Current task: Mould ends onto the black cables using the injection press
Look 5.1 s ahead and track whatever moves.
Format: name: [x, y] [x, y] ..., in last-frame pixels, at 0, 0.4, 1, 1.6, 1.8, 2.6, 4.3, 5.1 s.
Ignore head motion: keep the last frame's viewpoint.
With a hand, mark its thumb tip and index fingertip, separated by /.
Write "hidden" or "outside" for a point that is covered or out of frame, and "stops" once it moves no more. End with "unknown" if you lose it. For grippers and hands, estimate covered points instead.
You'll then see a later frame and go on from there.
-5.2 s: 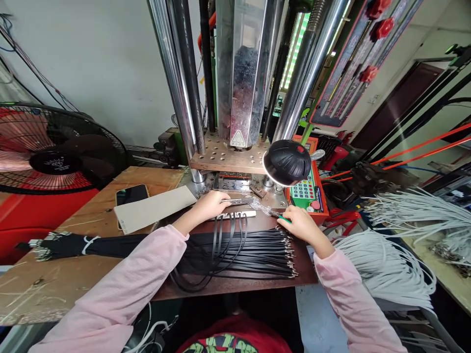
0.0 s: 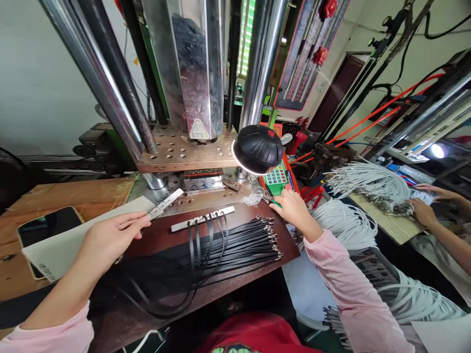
notched metal jig bar: [166, 203] [166, 203] [167, 204] [162, 206] [163, 205] [183, 205] [204, 183] [203, 183]
green-handled cutting pliers: [272, 201] [334, 246] [291, 221] [257, 200] [242, 198] hidden [249, 204] [249, 204]
clear plastic sprue scrap: [252, 198] [305, 232] hidden hidden hidden hidden hidden hidden
white cardboard sheet: [77, 243] [77, 243] [77, 243] [77, 243] [77, 243] [77, 243] [77, 243] [101, 228]
right hand: [272, 205]/[278, 204] [327, 249]/[334, 254] unknown

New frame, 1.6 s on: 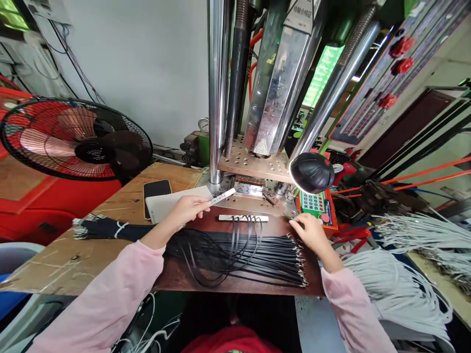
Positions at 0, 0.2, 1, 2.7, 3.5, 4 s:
notched metal jig bar: [222, 196] [223, 196] [235, 201] [249, 188] stops
green-handled cutting pliers: [291, 218] [277, 211] hidden [283, 220] stops
white cardboard sheet: [169, 204] [169, 204] [169, 204] [169, 204] [185, 198] [191, 200]
left hand: [215, 203]/[212, 207] [214, 203]/[213, 206] [224, 204]/[229, 198] [227, 183]/[227, 180] [190, 211]/[197, 206] [178, 215]/[186, 200]
right hand: [292, 222]/[294, 225] [277, 216]/[281, 217] [247, 205]/[244, 199] [273, 198]/[266, 195] [312, 202]/[309, 194] [291, 210]/[285, 208]

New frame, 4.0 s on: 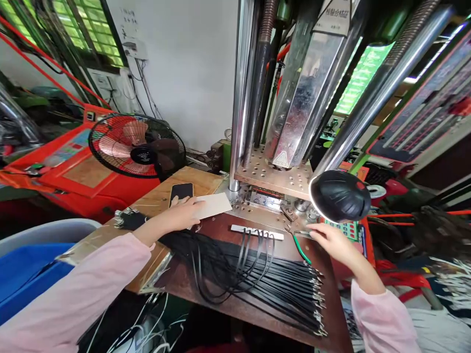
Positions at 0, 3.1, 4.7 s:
smartphone in a pale yellow case: [181, 193] [280, 239] [336, 228]
left hand: [196, 219]/[205, 204] [276, 265]/[281, 224] [225, 211]/[227, 205]
right hand: [313, 232]/[306, 228] [289, 276]/[276, 241] [335, 224]/[333, 222]

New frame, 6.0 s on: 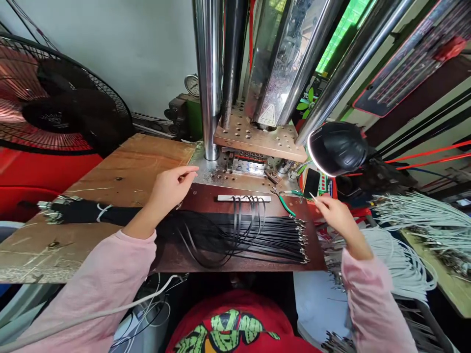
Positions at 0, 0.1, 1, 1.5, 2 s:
thin pale plastic stick: [313, 197] [332, 221] hidden hidden hidden
left hand: [196, 175]/[198, 171] [202, 178]/[205, 174] [161, 268]/[161, 234] [156, 261]/[157, 230] [156, 261]/[153, 233]
right hand: [315, 203]/[312, 207] [334, 225]/[330, 227] unknown

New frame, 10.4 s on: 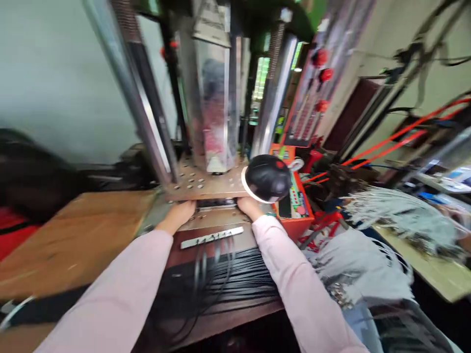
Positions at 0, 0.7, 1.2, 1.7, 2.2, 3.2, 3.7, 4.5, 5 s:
left hand: [191, 206]/[194, 207] [194, 197]/[196, 187] [193, 195]/[196, 183] unknown

